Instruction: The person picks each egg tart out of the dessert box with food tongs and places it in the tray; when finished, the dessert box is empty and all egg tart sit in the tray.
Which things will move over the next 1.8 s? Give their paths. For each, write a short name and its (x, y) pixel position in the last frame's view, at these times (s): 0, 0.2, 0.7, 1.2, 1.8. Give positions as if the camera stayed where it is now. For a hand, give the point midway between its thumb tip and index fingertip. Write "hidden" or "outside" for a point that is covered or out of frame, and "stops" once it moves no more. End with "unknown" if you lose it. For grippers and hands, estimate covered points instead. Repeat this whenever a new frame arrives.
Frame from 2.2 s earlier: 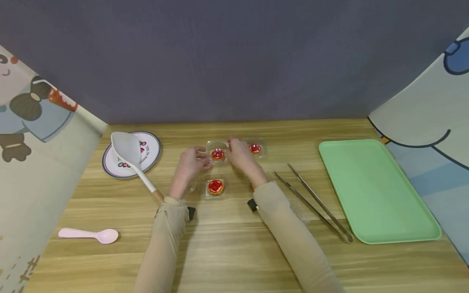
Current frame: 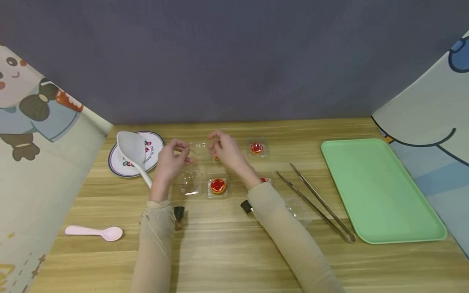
clear plastic dome lid: (200, 150) (200, 153) (199, 154) (193, 156) (192, 157)
left hand: (188, 148) (186, 147) (184, 151) (180, 154) (179, 156)
right hand: (212, 142) (211, 143) (209, 146) (207, 148) (204, 150)

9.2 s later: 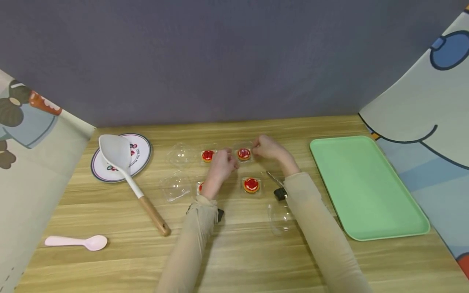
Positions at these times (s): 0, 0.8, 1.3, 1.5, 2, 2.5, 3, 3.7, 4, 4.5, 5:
clear plastic dome lid: (244, 151) (243, 151) (243, 150) (244, 150) (244, 150) (243, 151) (243, 151) (242, 151) (242, 150) (246, 141) (251, 137)
left hand: (234, 155) (235, 155) (236, 155) (236, 154) (236, 153) (234, 153) (235, 153) (234, 153) (235, 152) (237, 146) (241, 144)
right hand: (256, 154) (254, 151) (255, 150) (255, 150) (255, 149) (254, 146) (253, 143) (253, 145) (253, 143) (263, 131) (268, 127)

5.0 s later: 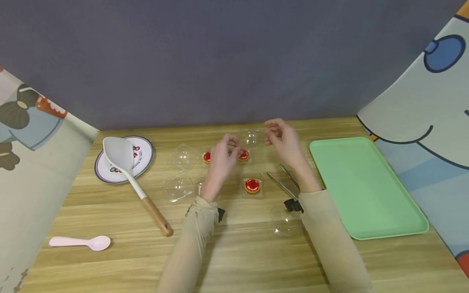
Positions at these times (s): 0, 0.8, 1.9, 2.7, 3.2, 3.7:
clear plastic dome lid: (252, 138) (263, 147) (275, 147) (273, 150) stops
left hand: (242, 145) (253, 146) (266, 147) (269, 154) (270, 157) (271, 158)
right hand: (268, 128) (278, 140) (291, 140) (289, 143) (286, 144) (282, 145)

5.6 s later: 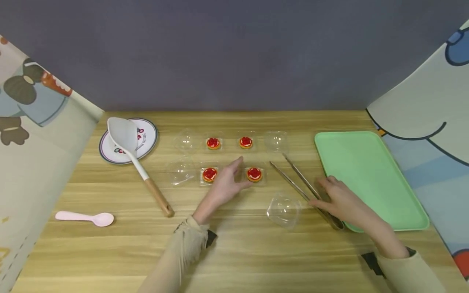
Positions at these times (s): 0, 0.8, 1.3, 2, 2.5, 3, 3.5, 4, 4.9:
metal food tongs: (308, 191) (305, 187) (308, 186) (309, 182) (308, 183) (304, 183) (300, 181) (299, 181) (305, 188)
left hand: (249, 170) (250, 173) (251, 173) (252, 175) (252, 173) (255, 176) (256, 178) stops
right hand: (315, 193) (313, 195) (318, 195) (322, 191) (323, 195) (318, 195) (313, 192) (311, 192) (323, 199)

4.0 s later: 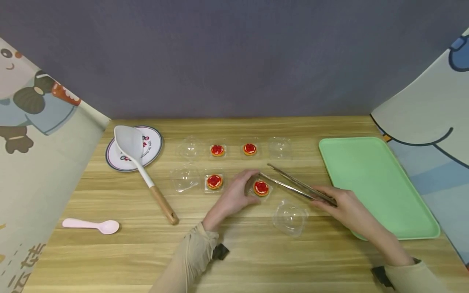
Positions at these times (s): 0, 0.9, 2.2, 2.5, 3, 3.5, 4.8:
metal food tongs: (303, 187) (311, 196) (304, 191) (302, 190) (298, 189) (298, 188) (309, 189)
egg tart with red topping: (262, 188) (261, 187) (260, 185) (259, 184) (257, 185) (257, 184) (265, 178)
right hand: (316, 198) (328, 206) (317, 198) (316, 197) (311, 196) (309, 195) (323, 197)

